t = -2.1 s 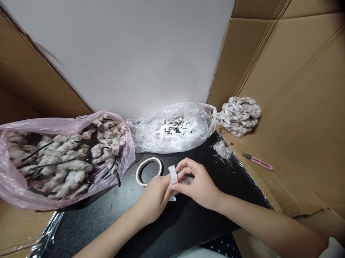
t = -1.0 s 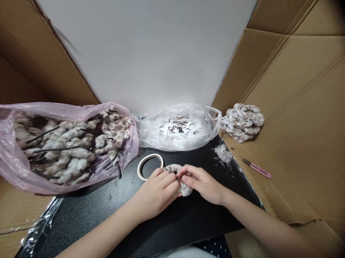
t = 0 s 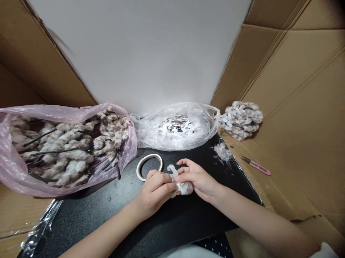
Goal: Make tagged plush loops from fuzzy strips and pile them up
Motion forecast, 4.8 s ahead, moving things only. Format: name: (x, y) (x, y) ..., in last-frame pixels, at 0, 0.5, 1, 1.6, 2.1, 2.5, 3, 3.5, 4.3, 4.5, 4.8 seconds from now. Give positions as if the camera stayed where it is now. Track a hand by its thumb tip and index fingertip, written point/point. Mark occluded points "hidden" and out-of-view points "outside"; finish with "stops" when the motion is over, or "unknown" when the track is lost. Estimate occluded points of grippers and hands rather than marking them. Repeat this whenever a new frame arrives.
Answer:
fuzzy plush loop with white tag: (180, 186) (177, 183) (177, 180) (180, 184) (177, 185) (173, 174) (177, 179) (172, 179) (176, 176) (177, 176) (176, 179)
left hand: (174, 189)/(177, 188) (176, 184)/(174, 187) (177, 181)/(173, 185) (179, 186)/(175, 200) (176, 185)/(172, 200) (176, 188)/(181, 182) (173, 189)/(181, 183) (173, 194)/(178, 191) (175, 185)/(172, 187) (175, 184)/(174, 186) (176, 187)/(175, 188)
right hand: (176, 181)/(178, 165) (175, 179)/(178, 162) (176, 182)/(181, 167) (184, 192)/(181, 194) (179, 196)/(179, 197) (180, 171)/(178, 174) (172, 175)/(174, 179) (173, 183)/(176, 168) (170, 183)/(178, 165) (171, 188)/(177, 169) (177, 178)/(181, 164)

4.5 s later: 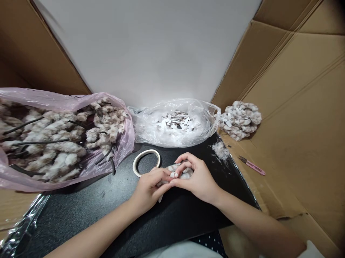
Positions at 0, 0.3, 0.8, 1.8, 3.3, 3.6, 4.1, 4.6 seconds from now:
fuzzy plush loop with white tag: (176, 173) (175, 176) (173, 173) (174, 177) (177, 181) (175, 181) (178, 185) (178, 180)
left hand: (174, 182)/(172, 184) (175, 185)/(174, 186) (175, 185)/(174, 187) (175, 184)/(175, 179) (173, 186)/(174, 186) (172, 188)/(177, 188) (174, 192)/(178, 195) (172, 184)/(173, 189)
right hand: (170, 185)/(176, 166) (176, 175)/(181, 161) (176, 182)/(175, 168) (180, 184)/(180, 190) (182, 182)/(181, 187) (182, 181)/(180, 184) (180, 179)/(182, 181) (181, 187)/(183, 200)

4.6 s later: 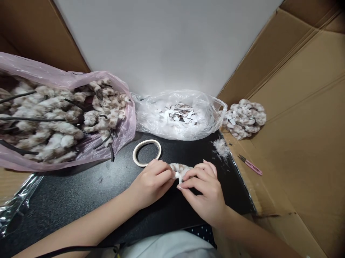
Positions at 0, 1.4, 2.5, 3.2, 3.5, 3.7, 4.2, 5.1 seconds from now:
fuzzy plush loop with white tag: (179, 173) (185, 184) (177, 171) (176, 174) (176, 174) (176, 176) (179, 174) (178, 188)
left hand: (173, 176)/(173, 181) (176, 184)/(181, 180) (176, 182)/(176, 184) (175, 174)/(172, 174) (175, 175)/(172, 174) (174, 176)/(175, 175) (175, 175)/(177, 176) (175, 181)/(167, 190)
right hand: (183, 179)/(184, 192) (182, 172)/(187, 173) (178, 177)/(182, 181) (183, 184)/(180, 190) (182, 181)/(185, 175) (182, 175)/(180, 175) (183, 176)/(180, 184) (183, 179)/(185, 178)

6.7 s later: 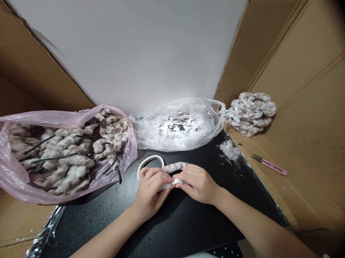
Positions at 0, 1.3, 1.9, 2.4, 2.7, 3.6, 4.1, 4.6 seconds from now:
fuzzy plush loop with white tag: (174, 176) (174, 174) (173, 184) (177, 183) (176, 189) (179, 188) (175, 192) (176, 198)
left hand: (170, 184)/(174, 184) (174, 184)/(171, 188) (165, 171)/(167, 183) (169, 174)/(168, 177) (172, 181)/(172, 178) (170, 177)/(172, 178) (170, 173)/(168, 175) (168, 174)/(168, 174)
right hand: (177, 184)/(174, 182) (176, 185)/(176, 187) (186, 162)/(179, 168) (183, 163)/(193, 179) (177, 169)/(187, 180) (181, 163)/(193, 175) (176, 180)/(171, 172) (176, 175)/(174, 178)

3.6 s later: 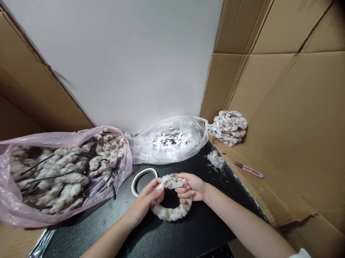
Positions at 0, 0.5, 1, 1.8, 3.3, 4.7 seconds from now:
fuzzy plush loop with white tag: (171, 198) (167, 200) (168, 204) (166, 203) (163, 202) (167, 199)
left hand: (163, 187)/(165, 189) (163, 183)/(161, 186) (161, 184)/(162, 185) (160, 189)/(160, 193) (163, 184)/(157, 190) (164, 184)/(161, 189)
right hand: (173, 174)/(184, 184) (169, 190)/(164, 182) (168, 184)/(167, 188) (169, 186)/(168, 190) (168, 192)/(164, 191) (170, 189)/(168, 186)

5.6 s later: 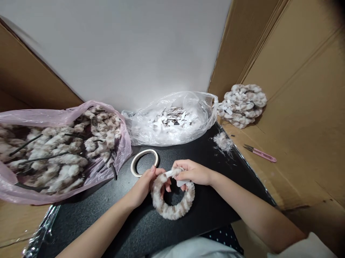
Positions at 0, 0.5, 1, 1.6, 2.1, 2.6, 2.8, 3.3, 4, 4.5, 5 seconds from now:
fuzzy plush loop with white tag: (173, 194) (177, 196) (179, 196) (242, 103) (243, 92) (248, 97) stops
fuzzy strip with black cord end: hidden hidden hidden hidden hidden hidden hidden (98, 143) outside (122, 141) (142, 156)
left hand: (157, 166)/(170, 185) (172, 180)/(165, 198) (173, 183)/(167, 197) (161, 187)/(180, 174) (169, 187)/(180, 178) (135, 171)/(138, 167) (85, 167)/(89, 162) (114, 141)/(115, 134) unknown
right hand: (173, 179)/(175, 176) (179, 179)/(183, 188) (176, 174)/(184, 184) (250, 87)/(242, 99) (252, 96)/(249, 95) (176, 167)/(170, 171) (174, 174)/(168, 181) (178, 164)/(175, 170) (179, 159)/(176, 164) (134, 167)/(132, 156) (174, 150)/(172, 152)

